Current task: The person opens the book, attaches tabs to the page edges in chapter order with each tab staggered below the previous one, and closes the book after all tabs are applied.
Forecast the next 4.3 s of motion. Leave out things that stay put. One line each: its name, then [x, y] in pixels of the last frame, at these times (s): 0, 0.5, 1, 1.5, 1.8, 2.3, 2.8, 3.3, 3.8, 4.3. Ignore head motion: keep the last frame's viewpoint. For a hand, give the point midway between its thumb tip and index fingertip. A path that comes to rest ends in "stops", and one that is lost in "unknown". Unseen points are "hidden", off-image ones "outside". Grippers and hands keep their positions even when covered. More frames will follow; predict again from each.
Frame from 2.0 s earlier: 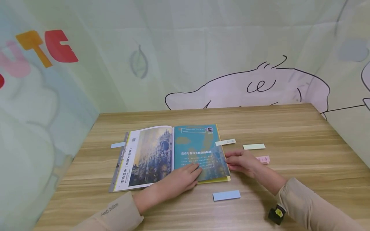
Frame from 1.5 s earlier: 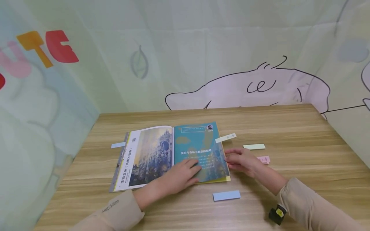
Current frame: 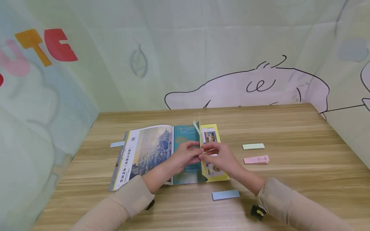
left hand: [195, 146] [182, 146] [152, 143] [125, 148] [115, 155] [114, 162] [115, 165] [117, 164] [153, 160] [155, 159]
right hand: [193, 151] [190, 155] [180, 160] [166, 173] [163, 179] [159, 183] stops

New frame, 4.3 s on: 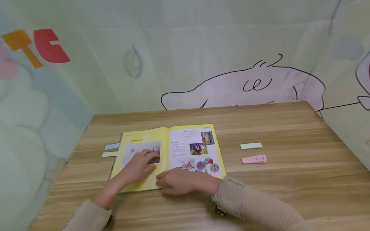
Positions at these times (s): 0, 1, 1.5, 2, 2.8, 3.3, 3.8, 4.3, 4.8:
left hand: [152, 160] [179, 168] [187, 180] [184, 177] [178, 174] [183, 173] [184, 166] [162, 133] [142, 133]
right hand: [154, 187] [186, 165] [206, 158] [210, 153] [207, 147] [203, 133] [190, 138] [171, 150] [154, 160]

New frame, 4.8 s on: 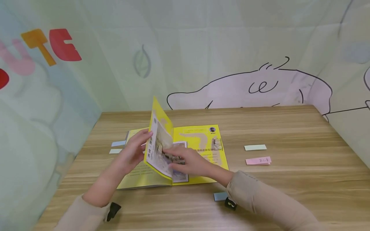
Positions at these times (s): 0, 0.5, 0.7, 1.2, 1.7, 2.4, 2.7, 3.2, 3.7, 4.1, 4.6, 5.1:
left hand: [148, 132] [120, 144] [116, 152] [117, 161] [142, 156] [163, 147] [164, 147] [171, 146] [192, 147] [214, 152] [237, 160] [240, 164]
right hand: [159, 158] [162, 171] [162, 173] [160, 177] [161, 177] [161, 177] [160, 177] [163, 169] [193, 152] [222, 148] [243, 158] [247, 163]

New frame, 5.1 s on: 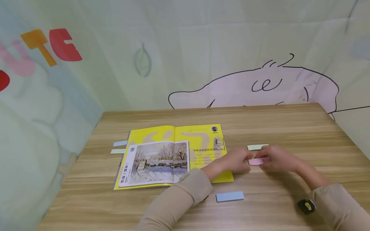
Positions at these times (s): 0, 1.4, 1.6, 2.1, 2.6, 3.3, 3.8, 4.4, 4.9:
pink sticky tab pad: [257, 162] [235, 174] [235, 174] [234, 176] [236, 181] [236, 212] stops
pink tab with handwriting: [257, 161] [236, 173] [235, 174] [235, 176] [235, 179] [233, 162] stops
left hand: [243, 164] [226, 174] [224, 174] [223, 175] [221, 180] [221, 213] [220, 216] [220, 172] [222, 170]
right hand: [249, 163] [230, 172] [231, 171] [232, 175] [234, 175] [227, 159] stops

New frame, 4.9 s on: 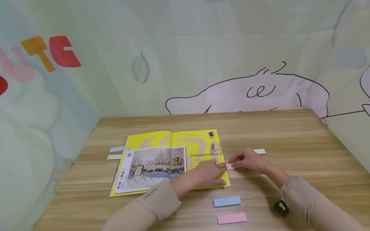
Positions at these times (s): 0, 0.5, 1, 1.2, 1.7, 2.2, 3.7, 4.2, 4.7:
left hand: [219, 174] [216, 175] [219, 176] [219, 176] [216, 175] [215, 177] [108, 174] [106, 176] unknown
right hand: [222, 164] [222, 164] [222, 164] [223, 164] [223, 164] [223, 164] [179, 166] [164, 173] [163, 174]

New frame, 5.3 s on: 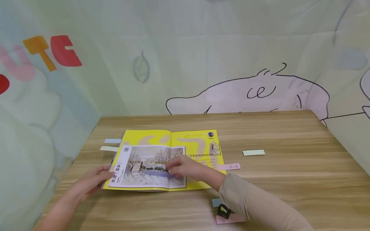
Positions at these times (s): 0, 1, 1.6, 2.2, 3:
illustrated art book: [170, 160] [172, 157] [180, 155] [195, 154] [201, 159]
left hand: [111, 171] [129, 145] [158, 142] [185, 160] [191, 170]
right hand: [160, 169] [156, 154] [161, 142] [193, 143] [217, 165]

